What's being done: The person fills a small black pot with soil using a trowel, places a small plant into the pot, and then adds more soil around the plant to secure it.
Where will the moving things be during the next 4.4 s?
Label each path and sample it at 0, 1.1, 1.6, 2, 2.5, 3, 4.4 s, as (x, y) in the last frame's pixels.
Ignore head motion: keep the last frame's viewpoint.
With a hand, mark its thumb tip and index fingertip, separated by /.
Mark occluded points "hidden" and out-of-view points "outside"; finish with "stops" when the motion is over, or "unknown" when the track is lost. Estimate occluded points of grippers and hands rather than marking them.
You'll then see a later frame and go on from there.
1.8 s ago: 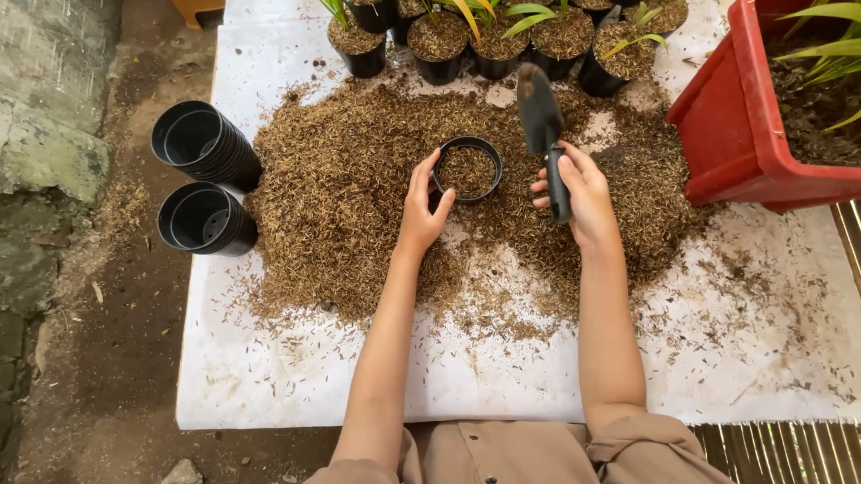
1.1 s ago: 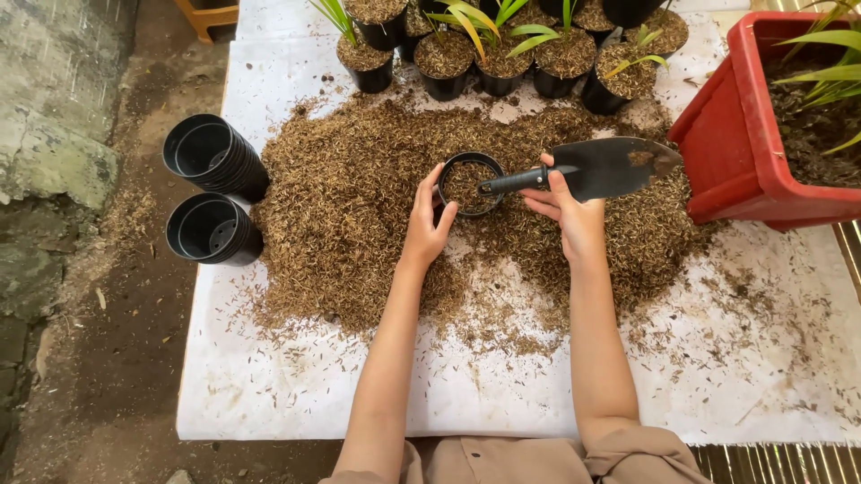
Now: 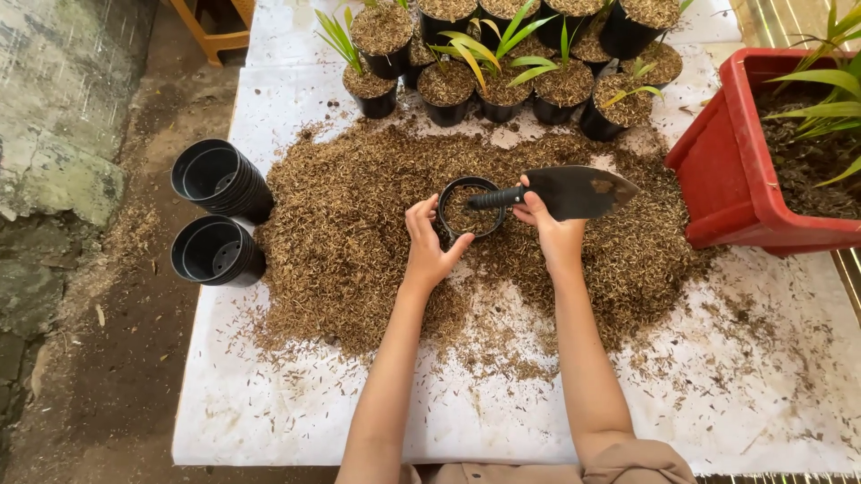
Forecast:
black garden trowel: (554, 194) (544, 192) (526, 199) (515, 201) (529, 204) (526, 208) (539, 200)
left hand: (472, 235)/(437, 196) (443, 221)/(432, 193) (459, 226)/(437, 196) (461, 231)/(431, 190) (459, 227)/(434, 191) (469, 233)/(435, 193) (467, 232)/(430, 193)
right hand: (526, 190)/(528, 176) (522, 184)/(519, 168) (505, 194)/(500, 177) (496, 200)/(491, 184) (514, 203)/(508, 190) (506, 206)/(499, 196) (527, 202)/(525, 188)

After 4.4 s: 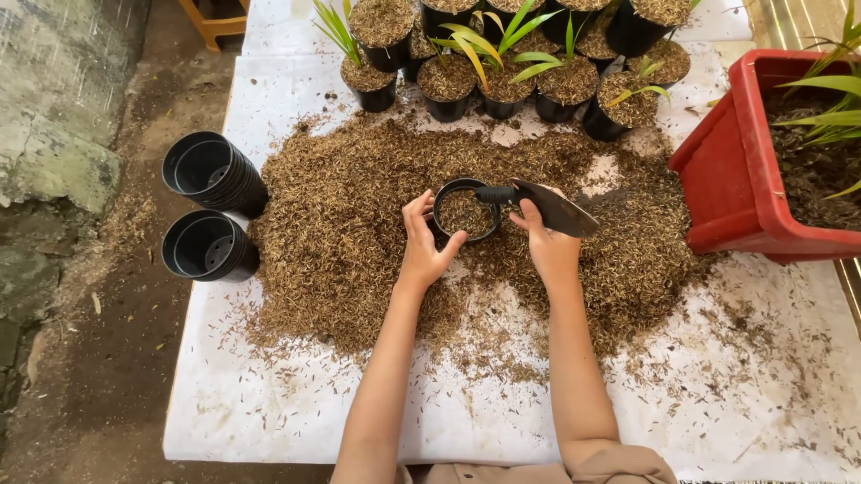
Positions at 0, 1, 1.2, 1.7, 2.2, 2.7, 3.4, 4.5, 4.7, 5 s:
black garden trowel: (540, 204) (545, 210) (544, 210) (537, 210) (546, 211) (532, 215) (503, 219) (531, 213) (545, 213) (550, 210)
left hand: (465, 234)/(428, 193) (432, 215)/(418, 182) (457, 231)/(427, 192) (446, 223)/(425, 189) (433, 217)/(423, 187) (461, 230)/(422, 193) (456, 228)/(418, 189) (459, 234)/(429, 196) (459, 232)/(429, 195) (454, 227)/(432, 190)
right hand: (527, 206)/(526, 191) (527, 215)/(538, 186) (528, 216)/(541, 189) (522, 212)/(525, 197) (530, 214)/(530, 200) (518, 216)/(518, 205) (493, 214)/(488, 200) (523, 207)/(516, 196) (535, 205)/(527, 194) (536, 211)/(536, 200)

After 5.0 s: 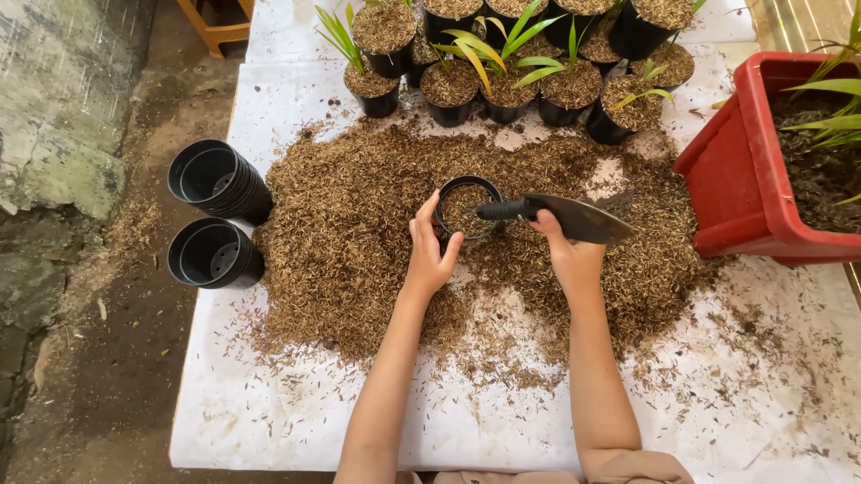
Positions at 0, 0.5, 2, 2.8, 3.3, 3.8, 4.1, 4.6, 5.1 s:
black garden trowel: (557, 215) (532, 223) (515, 221) (585, 219) (592, 228) (599, 233) stops
left hand: (460, 232)/(437, 195) (465, 233)/(444, 199) (459, 232)/(438, 195) (447, 230)/(438, 196) (439, 228)/(433, 196) (445, 230)/(436, 198) (458, 233)/(437, 199) stops
right hand: (542, 216)/(542, 204) (519, 214)/(511, 205) (510, 212)/(497, 199) (581, 228)/(593, 201) (590, 223)/(602, 206) (491, 220)/(477, 215) (490, 217)/(477, 214) (484, 218)/(473, 216) (478, 215)/(468, 219)

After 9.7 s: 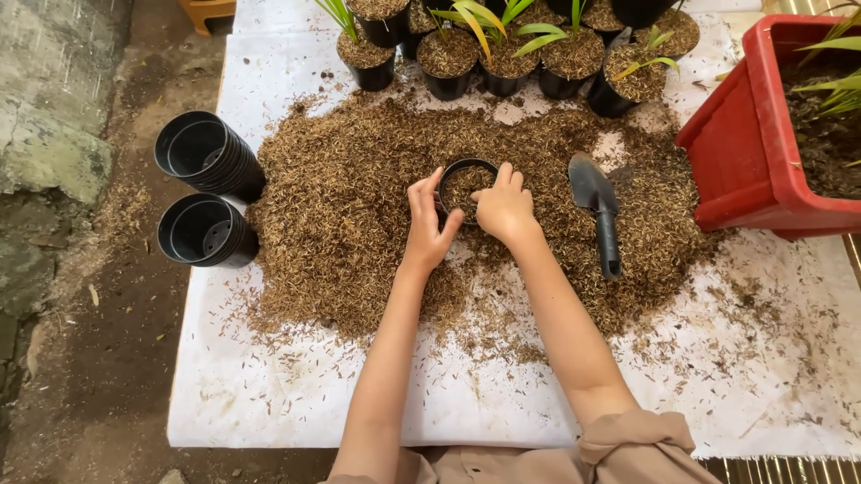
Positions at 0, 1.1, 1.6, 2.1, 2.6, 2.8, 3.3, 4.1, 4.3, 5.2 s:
left hand: (461, 208)/(440, 169) (470, 214)/(440, 172) (456, 202)/(449, 196) (589, 199)/(591, 196) (748, 199)/(776, 175) (793, 197)/(833, 161) (856, 212)/outside outside outside outside
right hand: (479, 202)/(478, 205) (482, 198)/(481, 204) (521, 193)/(527, 197) (637, 183)/(632, 177) (786, 182)/(774, 179) (844, 179)/(833, 174) outside outside outside outside

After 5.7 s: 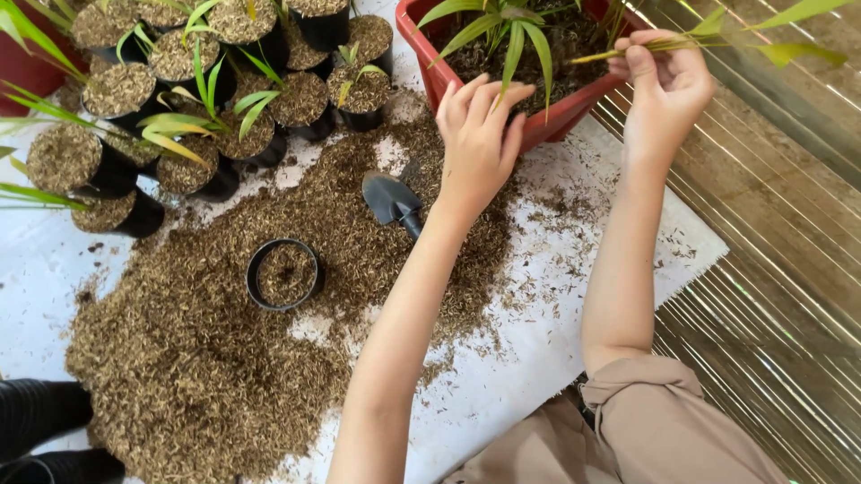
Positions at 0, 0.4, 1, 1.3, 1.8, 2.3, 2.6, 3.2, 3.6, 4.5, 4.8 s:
seedling with long yellow-green leaves: (700, 39) (612, 81) (393, 173) (322, 202) (293, 221) (326, 209) (313, 197) (341, 206) (333, 200) (326, 215) (287, 208)
left hand: (520, 114)/(526, 91) (429, 187)/(431, 170) (324, 263)/(319, 245) (304, 291)/(277, 267) (282, 308)/(264, 289) (270, 301)/(265, 288) (268, 299)/(253, 283) (259, 295)/(254, 288) (274, 292)/(275, 289) (284, 283)/(274, 274) (267, 291)/(264, 285)
right hand: (632, 40)/(635, 35) (544, 103)/(547, 103) (361, 222)/(357, 213) (300, 257)/(293, 252) (271, 273)/(263, 271) (284, 264)/(281, 255) (274, 296)/(263, 281) (271, 273)/(266, 265) (291, 276)/(289, 268) (314, 265)/(314, 263) (290, 270)/(286, 266)

